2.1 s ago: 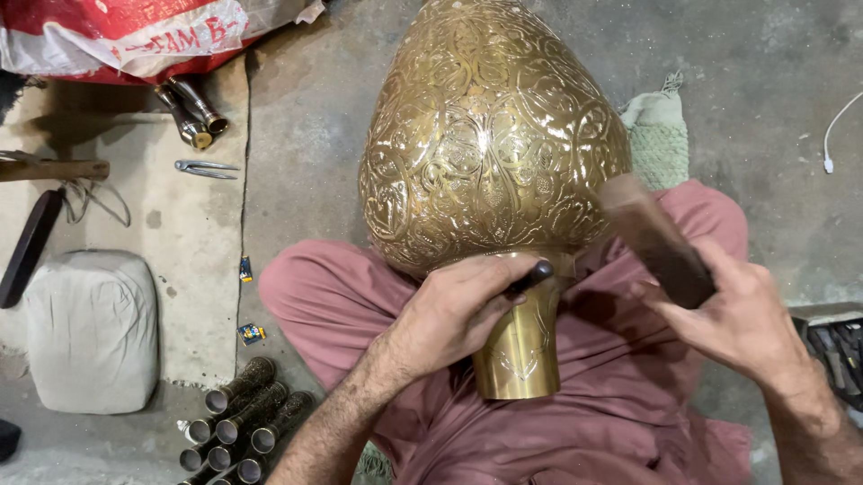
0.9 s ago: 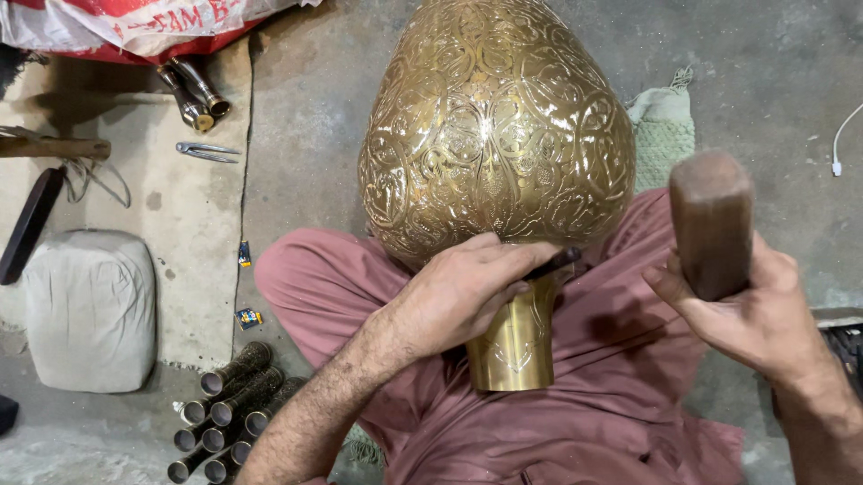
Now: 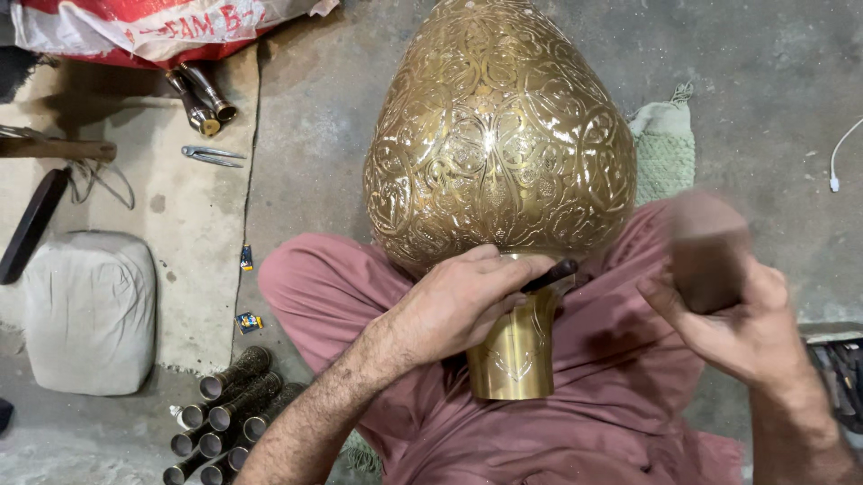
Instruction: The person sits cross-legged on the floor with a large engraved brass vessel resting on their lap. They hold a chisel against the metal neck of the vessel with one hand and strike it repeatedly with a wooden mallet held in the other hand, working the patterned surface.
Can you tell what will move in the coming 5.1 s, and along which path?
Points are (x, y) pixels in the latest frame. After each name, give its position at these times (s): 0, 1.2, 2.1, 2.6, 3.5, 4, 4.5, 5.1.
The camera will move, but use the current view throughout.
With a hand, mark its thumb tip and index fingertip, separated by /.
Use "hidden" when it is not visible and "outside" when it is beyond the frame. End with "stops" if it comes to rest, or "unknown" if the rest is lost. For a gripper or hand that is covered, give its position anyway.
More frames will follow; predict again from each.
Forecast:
dark wooden mallet bar: (708, 259) (636, 264) (654, 250) (629, 256) (676, 202) (753, 286) (636, 207) (543, 176)
small dark metal chisel: (547, 278) (531, 286) (536, 278) (530, 286) (525, 289) (461, 277) (481, 283) (480, 283)
left hand: (514, 305)/(547, 263) (514, 310)/(542, 259) (513, 310)/(535, 262) (513, 315)/(533, 271) (507, 321)/(519, 276) (476, 305)/(475, 266) (504, 300)/(486, 264) (500, 302)/(480, 263)
right hand: (667, 300)/(672, 257) (670, 289)/(668, 250) (659, 277)/(663, 232) (683, 282)/(662, 231) (666, 264)/(672, 212) (665, 298)/(683, 292) (666, 302)/(682, 225) (654, 237)/(647, 160)

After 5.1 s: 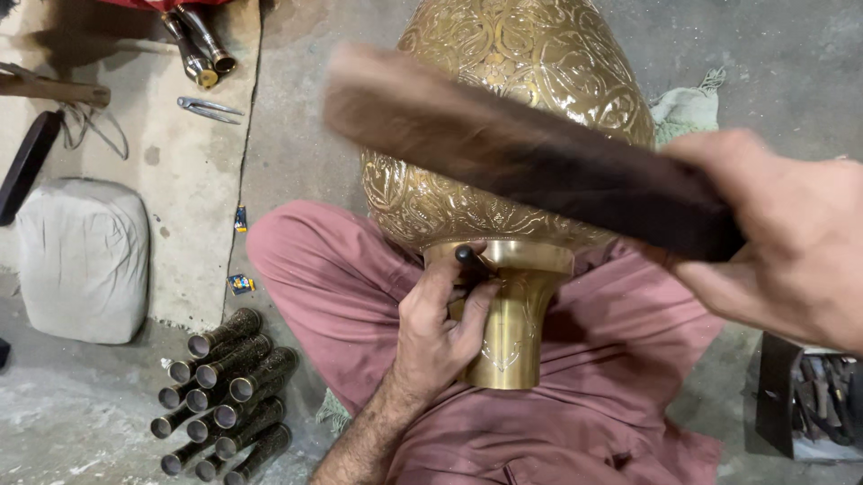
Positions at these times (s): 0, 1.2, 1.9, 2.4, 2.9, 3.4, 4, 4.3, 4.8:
dark wooden mallet bar: (546, 159) (519, 223) (522, 225) (519, 210) (500, 184) (526, 224) (494, 179) (496, 195) (512, 217)
left hand: (490, 287)/(472, 246) (484, 290)/(474, 268) (494, 289)/(479, 267) (492, 288)/(468, 264) (490, 297)/(478, 264) (492, 292)/(477, 275) (496, 288)/(479, 270) (497, 288)/(474, 262) (496, 290)/(476, 274)
right hand: (655, 234)/(659, 150) (635, 239)/(615, 185) (652, 226)/(616, 190) (639, 213)/(625, 187) (636, 236)/(627, 156) (664, 220)/(634, 204) (642, 216)/(605, 186) (616, 213)/(595, 178) (636, 213)/(605, 185)

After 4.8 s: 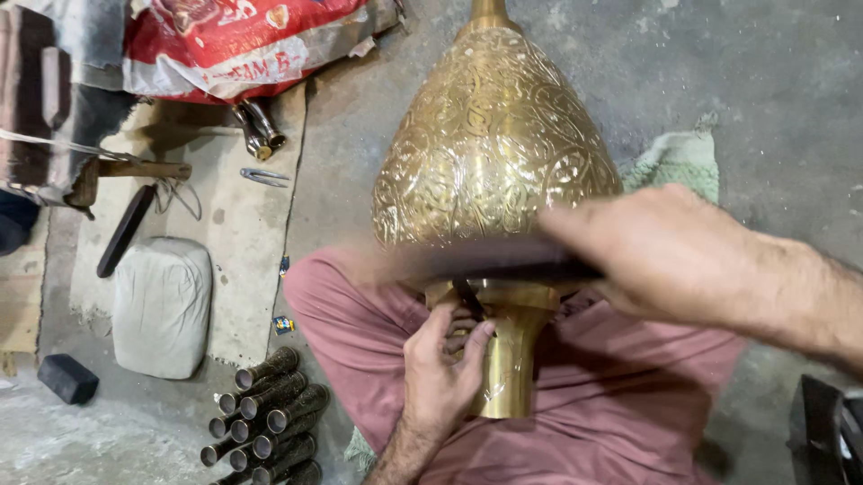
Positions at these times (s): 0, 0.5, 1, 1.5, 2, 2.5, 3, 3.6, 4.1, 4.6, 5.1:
dark wooden mallet bar: (492, 259) (480, 220) (490, 222) (499, 190) (534, 248) (543, 256) (562, 256) (601, 210) (681, 200) (654, 203) (647, 232)
small dark metal chisel: (468, 298) (473, 307) (477, 305) (485, 310) (484, 309) (488, 306) (498, 307) (513, 303) (529, 311) (519, 305) (535, 306)
left hand: (487, 324)/(469, 310) (490, 331)/(470, 296) (493, 331)/(470, 297) (499, 339)/(480, 302) (497, 334)/(477, 298) (499, 335)/(480, 299) (506, 337)/(490, 298) (512, 338)/(505, 294) (526, 347)/(526, 301) (518, 342)/(518, 294) (529, 343)/(536, 299)
right hand: (599, 252)/(571, 228) (595, 249)/(570, 201) (588, 256)/(573, 230) (595, 255)/(574, 205) (595, 259)/(578, 235) (615, 261)/(582, 233) (625, 260)/(599, 241) (624, 275)/(613, 249) (648, 288)/(656, 247) (626, 286)/(632, 235) (635, 306)/(629, 271)

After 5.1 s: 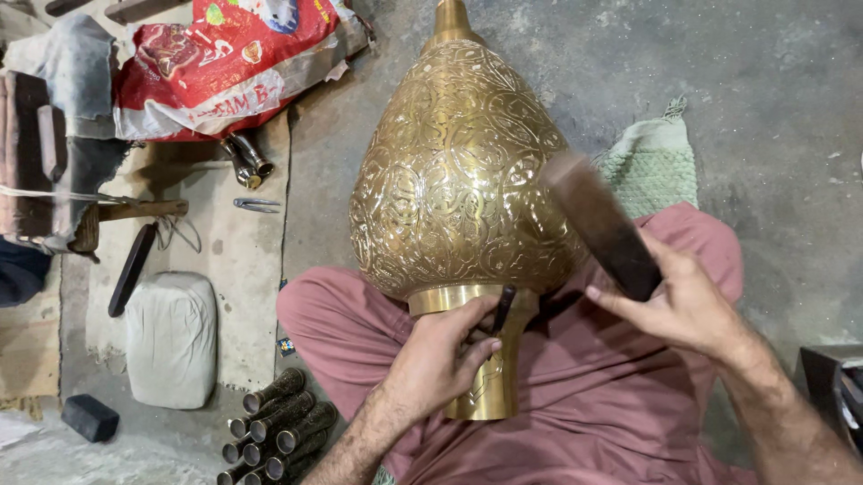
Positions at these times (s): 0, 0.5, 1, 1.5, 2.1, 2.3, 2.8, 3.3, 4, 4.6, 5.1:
dark wooden mallet bar: (605, 229) (635, 243) (668, 292) (629, 296) (672, 322) (653, 340) (727, 373) (718, 364) (718, 288) (689, 274) (670, 275)
small dark metal chisel: (503, 310) (516, 317) (535, 333) (530, 328) (541, 340) (543, 346) (557, 366) (522, 320) (468, 335) (468, 331) (459, 331)
left hand: (500, 346)/(503, 303) (500, 351)/(514, 301) (516, 364)/(537, 321) (516, 359)/(530, 312) (519, 371)/(543, 328) (517, 375)/(548, 334) (521, 388)/(570, 355) (510, 353)/(530, 303) (457, 361)/(472, 324) (458, 356)/(468, 317) (449, 359)/(461, 323)
right hand: (602, 301)/(593, 267) (609, 316)/(612, 273) (623, 353)/(638, 336) (623, 350)/(635, 324) (633, 371)/(643, 347) (643, 382)/(656, 362) (647, 408)/(671, 392) (658, 404)/(682, 388) (644, 341)/(663, 320) (650, 335)/(656, 296) (644, 328)/(643, 275)

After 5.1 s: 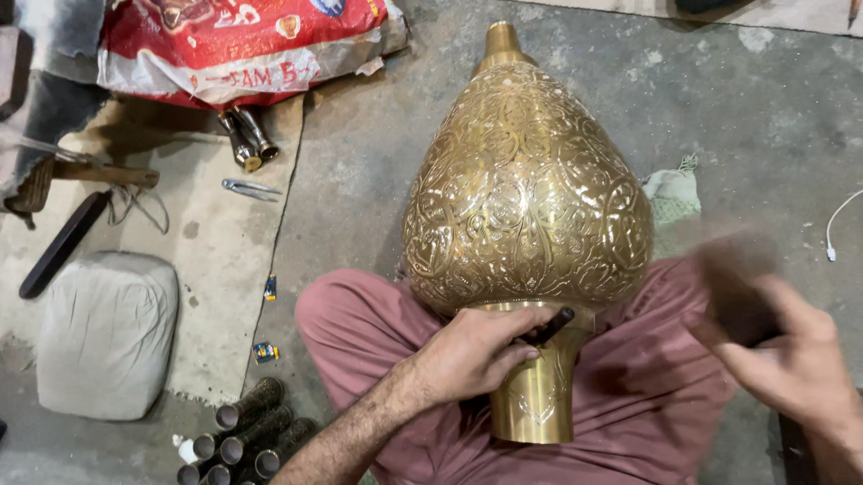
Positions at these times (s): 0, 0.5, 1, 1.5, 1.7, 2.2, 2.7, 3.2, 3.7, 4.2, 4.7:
dark wooden mallet bar: (739, 291) (727, 274) (687, 280) (641, 296) (674, 262) (661, 294) (609, 296) (598, 282) (570, 265) (522, 248) (574, 234)
small dark metal chisel: (550, 327) (537, 331) (541, 329) (538, 328) (538, 327) (530, 328) (523, 332) (510, 329) (494, 332) (482, 343) (489, 335)
left hand: (536, 356)/(554, 319) (533, 362)/(546, 321) (535, 360)/(544, 321) (530, 362)/(538, 318) (529, 362)/(533, 327) (524, 363)/(533, 318) (522, 364)/(522, 323) (515, 363)/(506, 320) (505, 367)/(497, 327) (501, 372)/(491, 342) (502, 367)/(498, 327)
right hand: (706, 340)/(711, 290) (687, 334)/(708, 303) (677, 337)/(678, 286) (666, 332)/(667, 278) (661, 330)/(662, 280) (674, 324)/(673, 271) (663, 317)/(657, 281) (668, 293)/(661, 266) (644, 266)/(634, 247) (596, 265)/(589, 233) (614, 291)/(618, 237)

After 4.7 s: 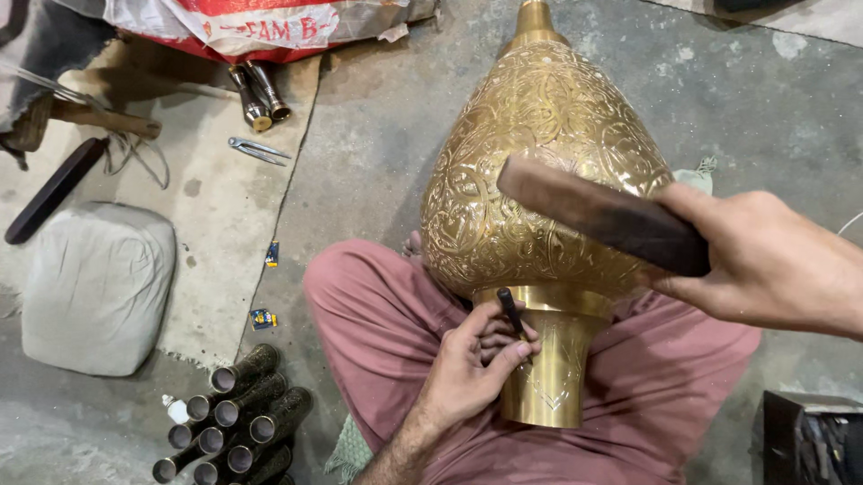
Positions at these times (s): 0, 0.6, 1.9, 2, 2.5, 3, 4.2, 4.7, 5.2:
dark wooden mallet bar: (614, 220) (574, 259) (538, 253) (557, 271) (529, 255) (519, 277) (541, 316) (709, 287) (703, 367)
small dark metal chisel: (512, 315) (513, 320) (502, 327) (502, 327) (497, 337) (494, 342) (502, 378) (572, 339) (647, 369)
left hand: (523, 348)/(521, 308) (524, 352)/(517, 315) (521, 359)/(511, 325) (523, 357)/(512, 330) (523, 363)/(510, 342) (525, 370)/(506, 349) (534, 383)/(514, 370) (578, 375)/(584, 337) (614, 391)/(648, 357)
right hand: (651, 280)/(659, 227) (624, 283)/(621, 250) (602, 270)/(584, 237) (608, 274)/(584, 241) (585, 276)/(572, 247) (565, 289)/(549, 254) (580, 293)/(571, 287) (672, 357)/(678, 308) (667, 401)/(686, 377)

